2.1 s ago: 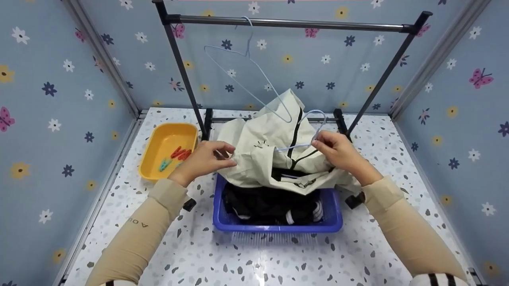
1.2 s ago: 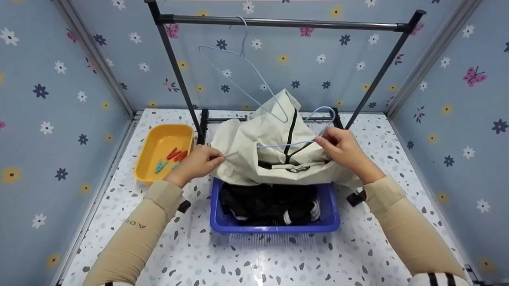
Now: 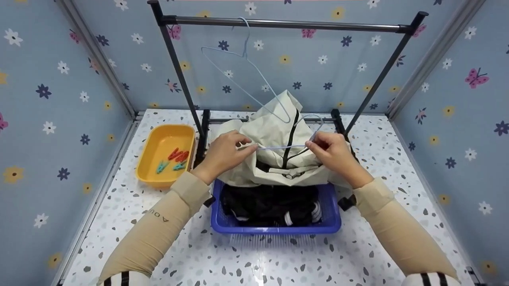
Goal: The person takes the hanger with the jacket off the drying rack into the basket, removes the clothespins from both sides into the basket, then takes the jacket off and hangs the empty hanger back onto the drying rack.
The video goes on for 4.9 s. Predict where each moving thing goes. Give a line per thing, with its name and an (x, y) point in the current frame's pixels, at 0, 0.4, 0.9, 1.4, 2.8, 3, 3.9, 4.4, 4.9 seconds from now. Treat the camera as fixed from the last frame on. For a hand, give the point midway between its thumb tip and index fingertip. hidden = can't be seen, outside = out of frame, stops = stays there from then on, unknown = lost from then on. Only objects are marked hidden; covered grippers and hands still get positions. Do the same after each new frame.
light blue wire hanger: (289, 147) (289, 147) (296, 144) (298, 143) (280, 136) (278, 134) (273, 88) (307, 80) (335, 78)
cream jacket with black zipper: (277, 149) (276, 149) (277, 150) (278, 151) (278, 151) (278, 151) (282, 154) (283, 155) (284, 158)
left hand: (250, 142) (245, 145) (238, 145) (237, 144) (238, 162) (234, 162) (230, 163) (226, 164) (223, 168)
right hand: (305, 143) (305, 142) (312, 137) (314, 135) (297, 119) (293, 116) (287, 73) (319, 61) (347, 58)

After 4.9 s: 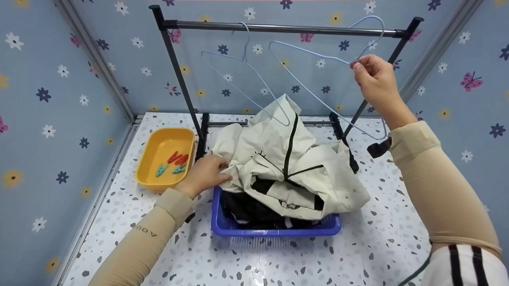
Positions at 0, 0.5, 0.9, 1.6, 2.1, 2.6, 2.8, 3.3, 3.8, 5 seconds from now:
light blue wire hanger: (334, 81) (330, 76) (332, 67) (330, 76) (333, 79) (337, 83) stops
left hand: (223, 171) (223, 172) (223, 172) (221, 172) (221, 172) (222, 173) (222, 173) (221, 172) (223, 171) (239, 170)
right hand: (345, 62) (340, 56) (340, 48) (337, 63) (340, 64) (348, 62) (349, 69) (345, 100) (333, 138) (319, 193)

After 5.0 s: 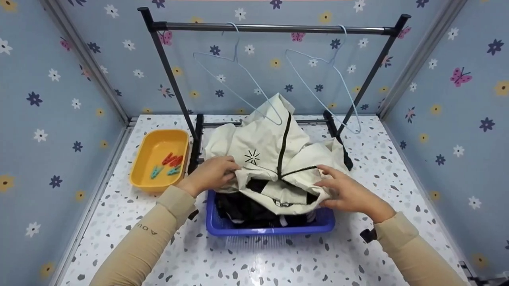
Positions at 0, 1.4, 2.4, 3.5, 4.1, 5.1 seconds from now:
cream jacket with black zipper: (277, 160) (271, 167) (273, 168) (272, 168) stops
left hand: (233, 170) (236, 198) (229, 188) (222, 189) (223, 181) (223, 181)
right hand: (312, 191) (296, 203) (323, 154) (330, 156) (327, 143) (294, 160)

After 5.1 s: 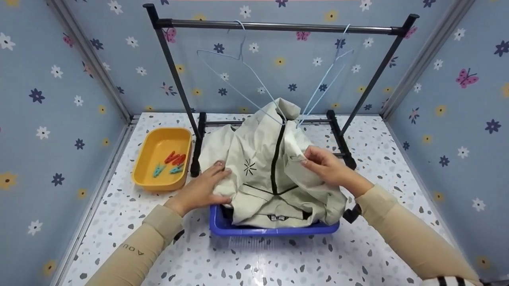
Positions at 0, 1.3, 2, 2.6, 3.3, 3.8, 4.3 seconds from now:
left hand: (226, 180) (226, 181) (212, 137) (214, 136) (216, 143) (225, 125) (252, 167)
right hand: (298, 160) (275, 192) (304, 148) (304, 151) stops

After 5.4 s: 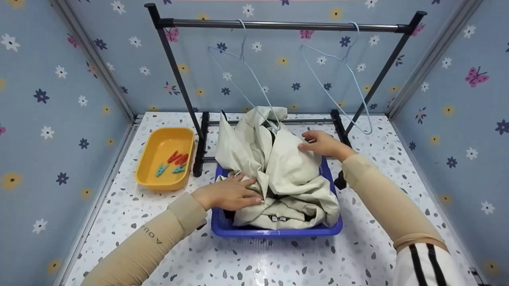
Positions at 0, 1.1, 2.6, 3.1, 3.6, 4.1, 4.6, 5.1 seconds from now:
left hand: (256, 196) (252, 190) (230, 146) (232, 146) (234, 151) (228, 150) (223, 136) (226, 147)
right hand: (296, 137) (299, 146) (281, 179) (297, 136) (295, 141) (292, 142) (297, 133) (297, 128)

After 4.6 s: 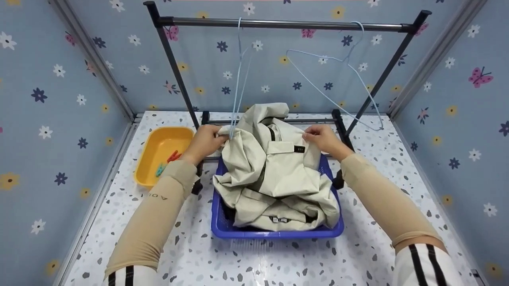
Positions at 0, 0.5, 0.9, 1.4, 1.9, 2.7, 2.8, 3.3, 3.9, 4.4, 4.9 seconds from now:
cream jacket with black zipper: (275, 171) (277, 170) (278, 171) (285, 174) (288, 177) (285, 172) (284, 170) (281, 173) (280, 172) stops
left hand: (224, 136) (226, 147) (241, 171) (253, 187) (253, 193) (250, 186) (251, 184) (242, 163) (234, 168) stops
right hand: (298, 133) (298, 129) (297, 139) (302, 164) (301, 194) (292, 185) (292, 181) (296, 150) (285, 137) (277, 138) (286, 145)

